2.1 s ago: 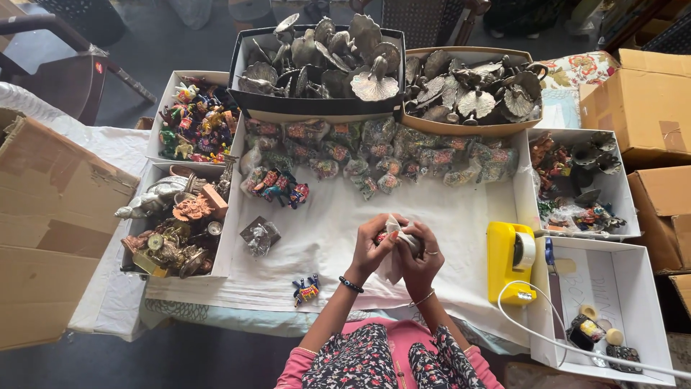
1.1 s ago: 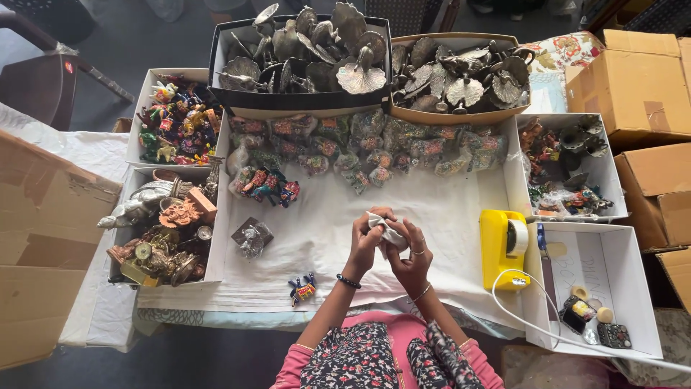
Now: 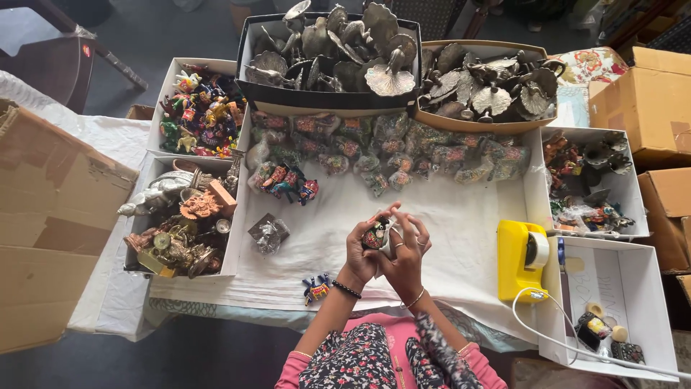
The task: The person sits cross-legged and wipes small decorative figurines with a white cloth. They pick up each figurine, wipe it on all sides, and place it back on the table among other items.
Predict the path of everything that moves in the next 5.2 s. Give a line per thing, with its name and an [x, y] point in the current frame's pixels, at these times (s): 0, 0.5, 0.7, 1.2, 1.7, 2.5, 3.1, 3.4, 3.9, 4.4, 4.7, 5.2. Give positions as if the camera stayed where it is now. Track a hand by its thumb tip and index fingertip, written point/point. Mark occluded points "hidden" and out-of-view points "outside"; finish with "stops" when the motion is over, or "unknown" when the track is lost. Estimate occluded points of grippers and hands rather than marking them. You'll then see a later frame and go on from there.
white cloth: [389, 238] [389, 238] [390, 240] [401, 239] [397, 256] [383, 271] stops
green painted figurine: [375, 234] [378, 232] [381, 230] [394, 235] [397, 244] [339, 211] [332, 198] stops
left hand: [371, 222]/[391, 213] [371, 218]/[386, 204] [373, 214]/[387, 202] [387, 221]/[403, 222] [390, 230]/[401, 234] [343, 218]/[333, 208] [337, 207]/[324, 205] [315, 182]/[300, 173] [241, 145]/[217, 132] [194, 131]/[207, 137] [192, 115]/[191, 110] [199, 128]/[181, 109]
right hand: [364, 252]/[383, 223] [368, 248]/[394, 223] [372, 249]/[396, 227] [392, 240]/[399, 242] [414, 230]/[401, 253] [388, 240]/[396, 254] stops

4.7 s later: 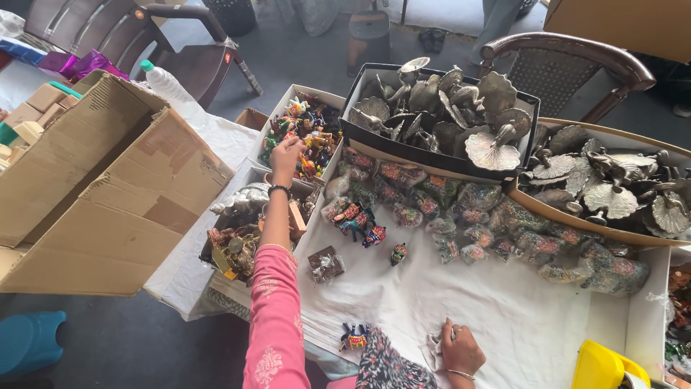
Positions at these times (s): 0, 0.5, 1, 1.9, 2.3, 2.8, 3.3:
left hand: [299, 143]/[299, 138] [302, 155]/[292, 136] [304, 156]/[300, 149] [313, 144]/[311, 139] [318, 163]/[315, 155] [321, 168]/[306, 148] [324, 163]/[312, 147]

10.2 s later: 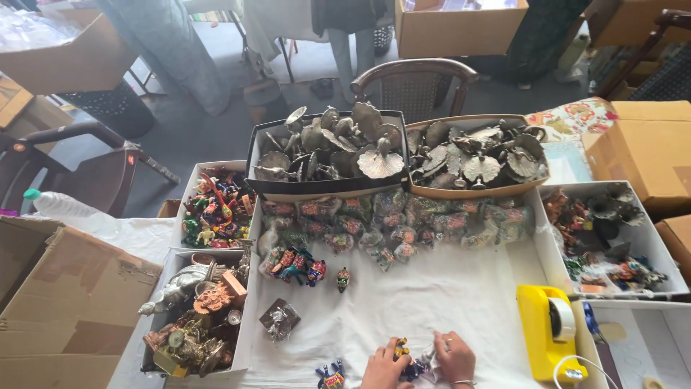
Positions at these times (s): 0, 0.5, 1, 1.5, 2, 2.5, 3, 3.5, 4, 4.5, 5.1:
white cloth: [430, 365] [430, 357] [409, 361] [384, 367] outside outside outside [383, 337] [392, 339] [407, 360] [440, 341]
yellow elephant figurine: [401, 349] [382, 341] [374, 348] [366, 355] hidden hidden hidden hidden [387, 317] [389, 336] [393, 349]
dark blue elephant figurine: [415, 370] outside outside outside outside outside outside outside outside outside outside
left hand: [409, 386]/[409, 360] [382, 332]/[376, 317] [384, 313]/[399, 303] [382, 359]/[373, 341] outside outside outside [367, 329]/[392, 326] [373, 316]/[390, 311] [372, 313]/[395, 315] [390, 347]/[390, 339]
right hand: [438, 331]/[440, 339] [440, 325]/[442, 338] [391, 318]/[382, 309] [406, 368]/[404, 338] [443, 386]/[445, 363] outside/[448, 368] outside [385, 337]/[380, 321] [397, 300]/[391, 287] [406, 318]/[400, 305] [474, 320]/[457, 314]

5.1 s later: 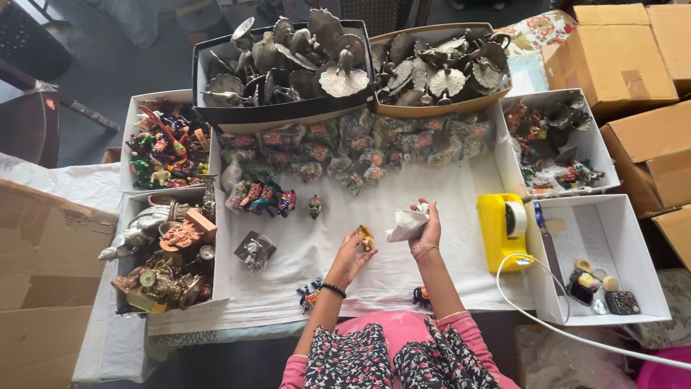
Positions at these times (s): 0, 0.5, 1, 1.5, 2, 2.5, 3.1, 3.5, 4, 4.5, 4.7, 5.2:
white cloth: [407, 224] [420, 239] [403, 246] [398, 250] [397, 244] [378, 225] [343, 240] [342, 225] [349, 208] [356, 215] [359, 218] [367, 226]
yellow elephant figurine: [365, 238] [348, 229] [348, 229] [348, 229] [352, 219] [366, 227] [340, 225] [343, 226] [347, 226] [350, 227] stops
left hand: [361, 235]/[362, 230] [364, 264]/[353, 249] [146, 291]/[110, 289] [308, 272]/[300, 260] [374, 241]/[363, 214] [368, 229]/[373, 231] [334, 229]/[351, 221] [341, 220]/[361, 212] [345, 221]/[358, 213] [333, 221]/[348, 219] [334, 222]/[350, 218] [334, 227]/[354, 221]
right hand: [437, 201]/[422, 199] [444, 215]/[443, 210] [416, 223]/[415, 216] [410, 227]/[409, 222] [413, 231]/[409, 228] [377, 233]/[375, 215] [349, 242]/[340, 228] [347, 235]/[344, 215] [352, 218]/[352, 199] [353, 225]/[354, 210] [351, 223]/[350, 209] [355, 226]/[357, 209]

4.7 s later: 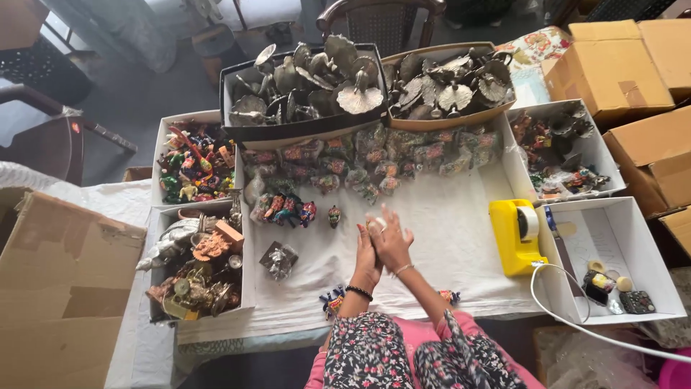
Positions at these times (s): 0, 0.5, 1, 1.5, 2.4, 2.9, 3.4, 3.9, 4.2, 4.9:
white cloth: [379, 224] [386, 232] [392, 239] [393, 246] [393, 261] [358, 256] [364, 240] [358, 249] [367, 260] [369, 258]
yellow elephant figurine: [370, 235] [370, 238] [383, 252] [371, 264] [381, 263] [359, 252] [353, 249] [353, 251] [353, 255] [358, 256]
left hand: [356, 228]/[370, 225] [355, 234]/[373, 227] [370, 242]/[382, 244] [368, 257]/[371, 251] [370, 249]/[377, 240] [347, 246]/[355, 238] [340, 238]/[348, 231] [342, 242]/[350, 234] [339, 245]/[348, 236] [348, 247]/[359, 238]
right hand: [372, 229]/[370, 216] [376, 231]/[377, 215] [397, 237]/[394, 233] [382, 267]/[380, 260] [393, 257]/[391, 249] [362, 266]/[357, 258] [364, 248]/[362, 240] [362, 255]/[358, 247] [367, 251]/[365, 245] [366, 259]/[365, 251]

